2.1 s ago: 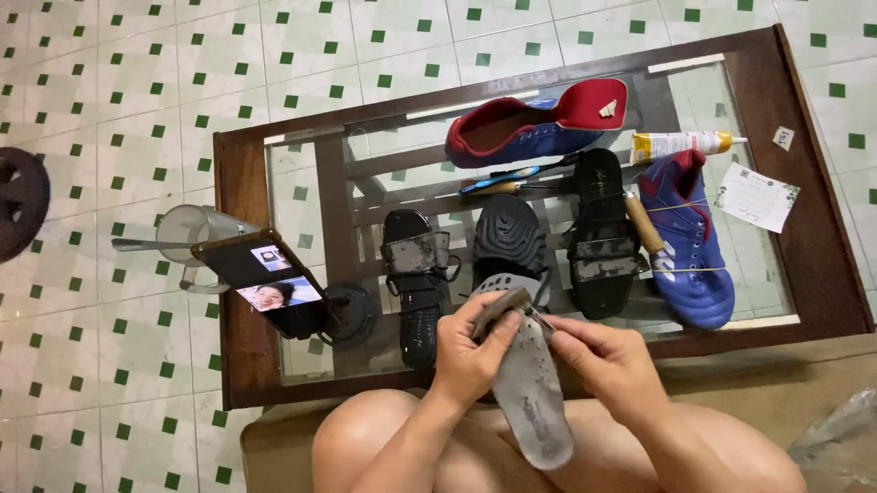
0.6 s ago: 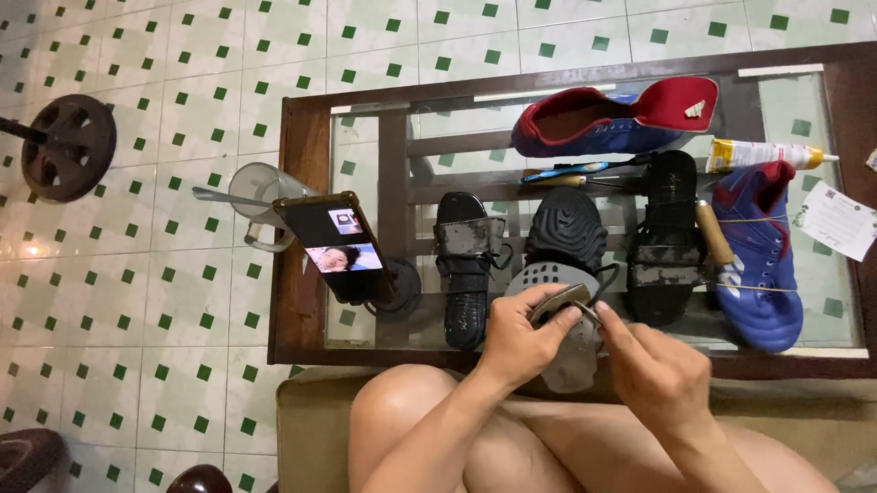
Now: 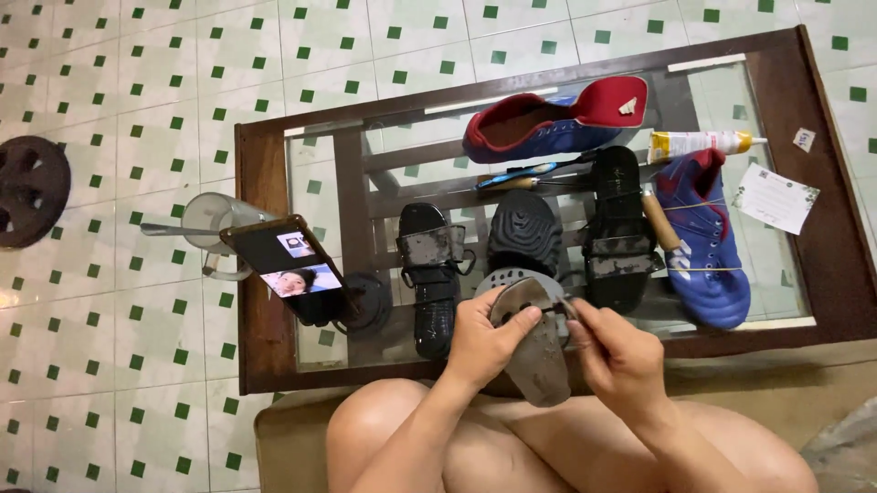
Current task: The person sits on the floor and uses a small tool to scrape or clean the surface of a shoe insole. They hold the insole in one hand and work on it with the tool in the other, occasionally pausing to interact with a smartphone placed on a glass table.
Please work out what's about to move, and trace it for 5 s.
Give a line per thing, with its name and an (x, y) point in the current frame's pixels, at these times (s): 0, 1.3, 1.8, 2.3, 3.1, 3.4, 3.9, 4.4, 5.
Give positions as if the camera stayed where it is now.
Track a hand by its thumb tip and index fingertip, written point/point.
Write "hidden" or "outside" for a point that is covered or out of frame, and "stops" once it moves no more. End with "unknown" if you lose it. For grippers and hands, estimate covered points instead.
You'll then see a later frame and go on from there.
gray shoe insole: (534, 342) (516, 326) (513, 326) (519, 312) (531, 319) stops
small metal tweezers: (570, 311) hidden hidden hidden (560, 304) (565, 307) (598, 312) (580, 313) (565, 302)
black shoelace: (559, 304) hidden hidden hidden (570, 279) (571, 280) (567, 285) (577, 288) hidden
left hand: (536, 309)/(538, 297) (511, 286)/(506, 284) (508, 284)/(503, 282) (517, 290)/(505, 275) (532, 304)/(525, 283) (535, 303)/(528, 283) (533, 303)/(527, 280) (537, 311)/(535, 284) (540, 314)/(540, 289)

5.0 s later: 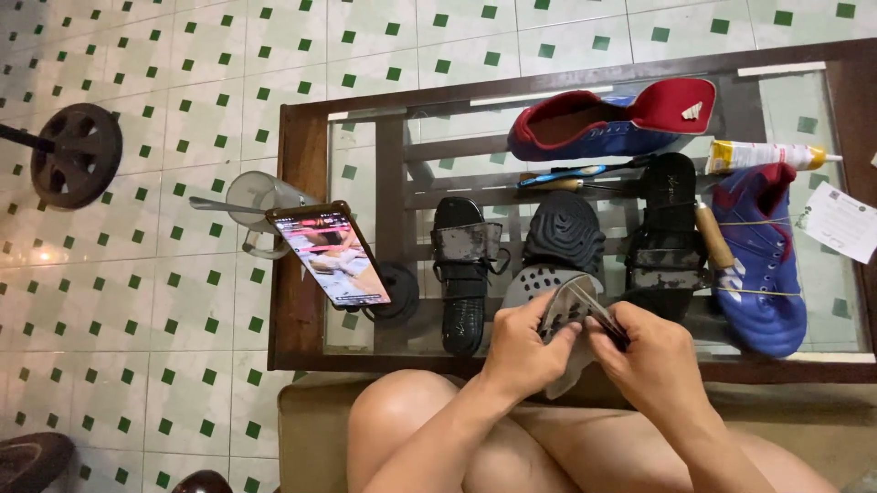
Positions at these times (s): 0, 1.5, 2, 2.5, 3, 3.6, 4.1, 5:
gray shoe insole: (567, 329) (568, 337) (565, 330) (568, 345) (571, 360) stops
small metal tweezers: (600, 314) (609, 323) (615, 316) (630, 316) (619, 310) (622, 310) stops
black shoelace: hidden (589, 306) (586, 310) (594, 315) (595, 324) (598, 328) stops
left hand: (574, 324)/(576, 298) (571, 318)/(569, 287) (567, 315)/(563, 284) (571, 318)/(564, 291) stops
right hand: (596, 326)/(620, 345) (592, 322)/(595, 325) (603, 319)/(594, 317) (598, 327)/(588, 322) (589, 329)/(580, 326) (595, 326)/(588, 323) (599, 323)/(592, 328) (596, 332)/(587, 331)

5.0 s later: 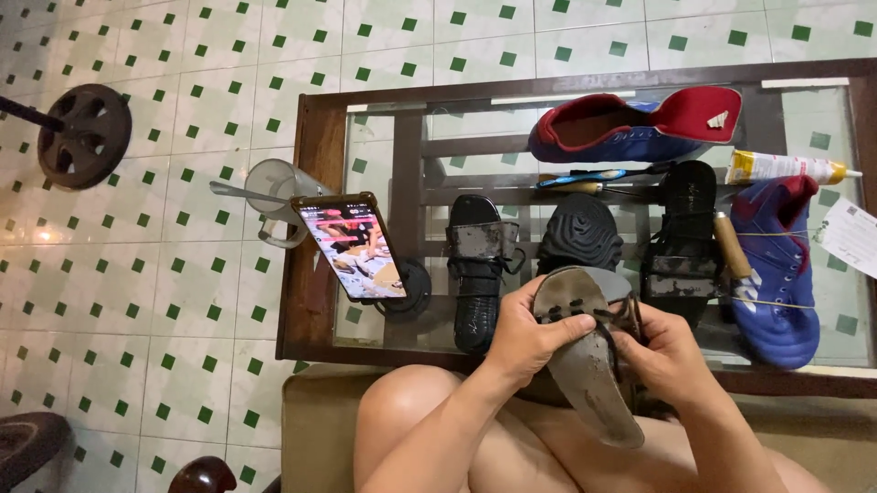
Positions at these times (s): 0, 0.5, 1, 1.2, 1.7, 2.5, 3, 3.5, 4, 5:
gray shoe insole: (585, 356) (586, 355) (586, 355) (586, 359) (584, 364) (580, 359) (560, 363) (569, 374) stops
small metal tweezers: (637, 316) (639, 316) (641, 317) (632, 322) (645, 325) (694, 328) (683, 324) (673, 321) (648, 311) (636, 316)
black shoelace: (614, 329) (616, 327) (618, 331) (616, 335) (618, 327) (616, 330) (627, 339) (649, 330) (646, 338) (626, 339)
left hand: (594, 318)/(583, 288) (593, 319)/(584, 289) (593, 320)/(585, 291) (593, 322)/(584, 289) (595, 322)/(581, 289) (585, 314)/(569, 288) (571, 311)/(556, 285) (585, 315)/(571, 289) (595, 321)/(581, 293) (593, 319)/(579, 286)
right hand: (607, 330)/(598, 330) (611, 329)/(596, 320) (608, 327)/(595, 316) (607, 330)/(598, 324) (604, 331)/(595, 339) (637, 311)/(628, 303) (641, 353)/(629, 349) (614, 335)/(612, 308) (600, 325)/(599, 317) (596, 322)/(593, 321)

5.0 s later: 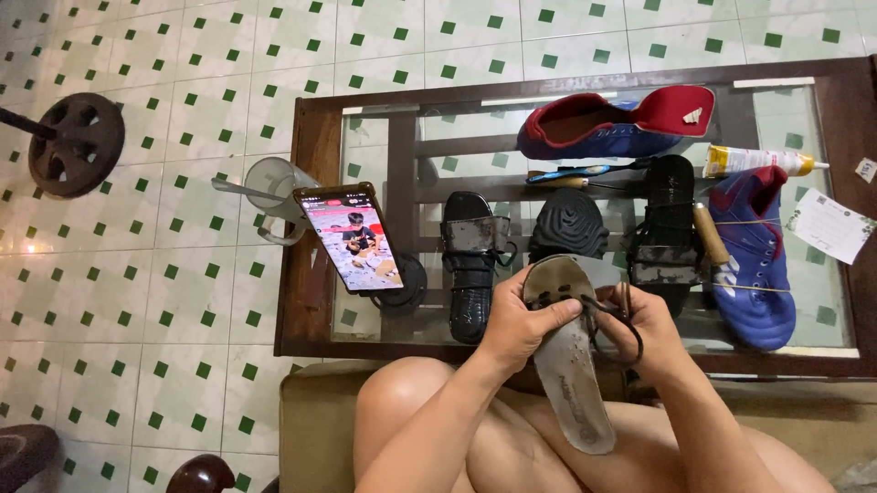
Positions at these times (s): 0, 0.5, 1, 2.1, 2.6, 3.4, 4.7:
gray shoe insole: (566, 356) (560, 353) (570, 326) (579, 309) (580, 310) (573, 315) (575, 316)
small metal tweezers: (625, 301) (620, 296) (639, 292) (644, 307) (644, 307) (634, 309) (636, 309)
black shoelace: (615, 323) (596, 310) (597, 290) (611, 274) (612, 273) (606, 284) (609, 286)
left hand: (583, 301)/(570, 272) (576, 293)/(561, 269) (563, 287)/(557, 267) (378, 297)/(344, 251) (376, 291)/(346, 256) (353, 263)/(318, 234) (355, 261)/(299, 233)
right hand: (587, 308)/(584, 308) (586, 301)/(584, 303) (604, 298)/(601, 291) (603, 312)/(607, 313) (606, 309)/(611, 311) (596, 316)/(599, 314) (597, 315)/(600, 316)

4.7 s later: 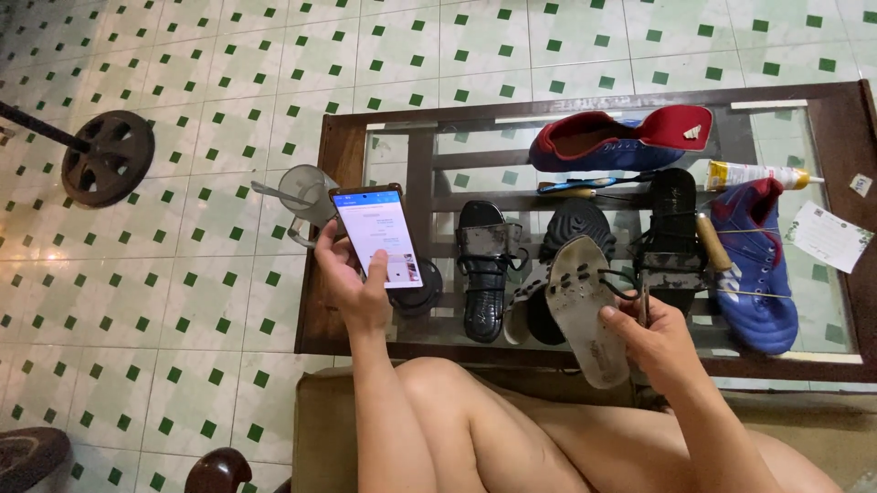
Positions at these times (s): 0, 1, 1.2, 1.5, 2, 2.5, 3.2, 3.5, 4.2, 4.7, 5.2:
left hand: (382, 253)/(332, 226) (352, 226)/(345, 220) (338, 247)/(339, 235) (376, 287)/(359, 254) (387, 290)/(369, 256) (370, 256)/(358, 238) (367, 266)/(359, 244) (389, 286)/(366, 251) (389, 290)/(367, 254) (400, 282)/(358, 238) (413, 270)/(356, 235)

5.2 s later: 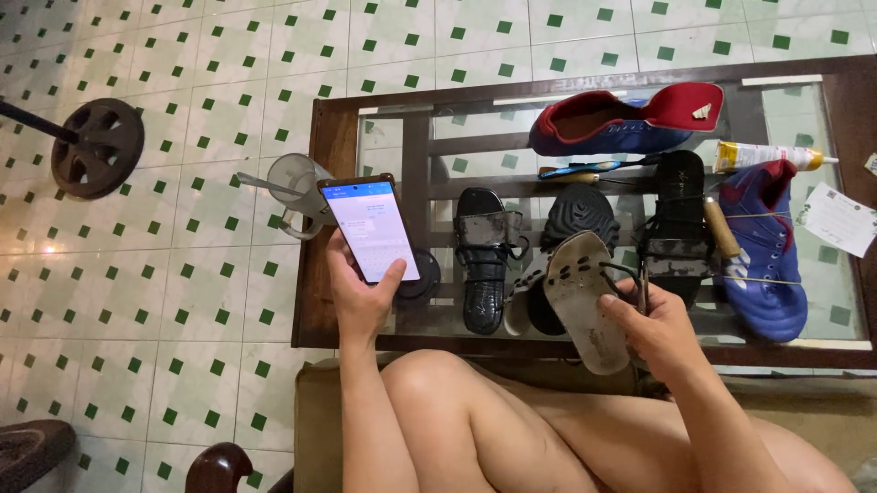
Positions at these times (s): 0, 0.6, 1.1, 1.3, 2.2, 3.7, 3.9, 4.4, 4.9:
gray shoe insole: (585, 301) (584, 301) (586, 301) (585, 301) (582, 301) (541, 312) (515, 314) (529, 311) (564, 325)
small metal tweezers: (643, 290) (642, 290) (644, 289) (643, 290) (642, 291) (606, 277) (611, 294) (580, 307) (600, 312)
black shoelace: (618, 274) (617, 275) (619, 274) (618, 273) (617, 273) (569, 294) (571, 305) (555, 288) (579, 318)
left hand: (409, 264)/(349, 228) (409, 245)/(345, 223) (401, 287)/(365, 245) (400, 285)/(367, 248) (383, 253)/(351, 230) (554, 277)/(552, 279) (549, 277)/(568, 278) (560, 281)/(551, 303) (570, 304)/(567, 299)
right hand: (606, 298)/(610, 299) (606, 296)/(608, 299) (606, 297)/(610, 299) (606, 297)/(610, 300) (605, 297)/(609, 298) (608, 294)/(616, 282) (611, 309)/(610, 289) (596, 321)/(588, 317) (613, 317)/(590, 320)

